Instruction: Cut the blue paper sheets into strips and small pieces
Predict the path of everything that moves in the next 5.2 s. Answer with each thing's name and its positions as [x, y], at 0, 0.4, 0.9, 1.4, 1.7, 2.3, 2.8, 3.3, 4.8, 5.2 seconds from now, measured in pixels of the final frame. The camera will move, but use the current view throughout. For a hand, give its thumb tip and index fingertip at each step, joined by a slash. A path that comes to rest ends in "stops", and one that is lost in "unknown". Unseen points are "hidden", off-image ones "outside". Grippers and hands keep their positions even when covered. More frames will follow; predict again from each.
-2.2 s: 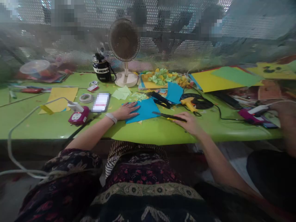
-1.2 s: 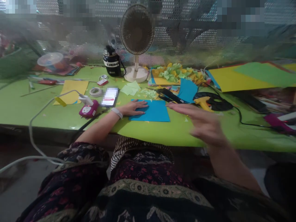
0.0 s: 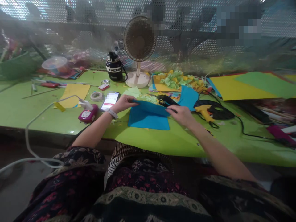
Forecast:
left hand: [141, 104]/[139, 104] [134, 110]/[136, 108] [136, 115]/[132, 118] [151, 135]/[157, 119] [150, 136]/[156, 118] [151, 135]/[154, 119] [150, 135]/[153, 119] [151, 135]/[154, 119] [135, 135]/[141, 116] [136, 125]/[138, 111]
right hand: [165, 108]/[165, 110] [169, 117]/[164, 116] [165, 119]/[167, 123] [164, 116]/[169, 121] [159, 128]/[157, 113] [156, 137]/[154, 118] [155, 136]/[153, 120] [157, 136]/[154, 119] [165, 137]/[161, 121] [165, 127]/[165, 118]

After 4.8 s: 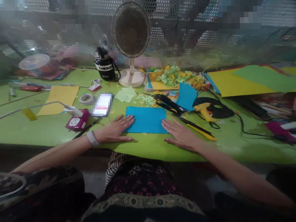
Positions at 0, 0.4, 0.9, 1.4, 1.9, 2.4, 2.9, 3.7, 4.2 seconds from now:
blue paper sheet: [146, 120] [145, 120] [146, 119] [148, 119] [150, 119] [146, 119] [146, 117] [147, 112] [144, 117]
yellow and black utility knife: [200, 129] [200, 129] [200, 129] [200, 129] [200, 129] [200, 129] [200, 129] [200, 129] [191, 123]
left hand: [132, 141]/[137, 119] [132, 131]/[134, 114] [146, 124]/[140, 124] [150, 124]/[139, 124] [154, 127]/[144, 125] [124, 124]/[114, 122] [137, 118]/[134, 105] [138, 107]/[138, 98] [132, 107]/[129, 104]
right hand: [164, 141]/[159, 123] [163, 131]/[162, 120] [144, 124]/[150, 124] [168, 128]/[178, 127] [154, 125]/[163, 125] [154, 127]/[164, 125] [159, 115]/[160, 108] [166, 101]/[165, 103] [185, 119]/[186, 117]

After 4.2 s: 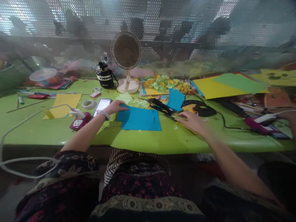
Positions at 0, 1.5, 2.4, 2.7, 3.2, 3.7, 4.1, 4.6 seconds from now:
yellow and black utility knife: [179, 121] [173, 122] [175, 122] [175, 124] [172, 125] [167, 124] [169, 123] [165, 123]
left hand: [129, 110]/[127, 108] [147, 132]/[150, 119] unknown
right hand: [175, 118]/[176, 117] [170, 123]/[167, 121] [172, 124]/[170, 122] [172, 125]/[169, 123] [171, 127]/[167, 123] [166, 126]/[164, 124] [168, 125]/[165, 123] [164, 125]/[161, 122]

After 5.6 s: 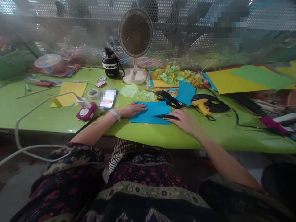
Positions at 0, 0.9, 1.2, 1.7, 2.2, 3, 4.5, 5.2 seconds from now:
yellow and black utility knife: [170, 117] [166, 117] [165, 118] [160, 117] [159, 118] [153, 117] [201, 113] [201, 113]
left hand: [140, 112]/[147, 110] [140, 112]/[148, 110] [140, 112]/[148, 109] [141, 111]/[148, 109] [139, 111]/[144, 108] [137, 112]/[141, 111] [139, 110]/[139, 106] [138, 115]/[138, 100]
right hand: [167, 118]/[165, 116] [165, 119]/[162, 117] [163, 120]/[160, 117] [159, 120]/[156, 117] [159, 120]/[156, 117] [154, 119]/[151, 117] [157, 112]/[156, 101] [186, 117]/[188, 120]

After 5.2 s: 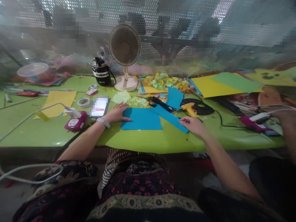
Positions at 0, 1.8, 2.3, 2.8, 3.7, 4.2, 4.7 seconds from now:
long blue paper strip: [171, 118] [180, 122] stops
left hand: [131, 122]/[130, 107] [130, 123]/[134, 119] [128, 122]/[133, 118] [132, 123]/[134, 114] [142, 122]/[144, 116] unknown
right hand: [177, 121]/[179, 124] [148, 121]/[144, 116] [152, 120]/[146, 118] [150, 114]/[148, 115] [152, 116]/[155, 119] [152, 126]/[146, 117] [150, 134]/[147, 119]

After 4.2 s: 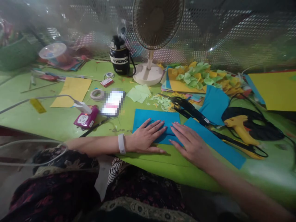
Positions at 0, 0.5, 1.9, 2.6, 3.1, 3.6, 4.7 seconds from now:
right hand: [173, 140]/[168, 128] [168, 149]/[168, 129] [166, 151]/[171, 128] [163, 153]/[167, 130] stops

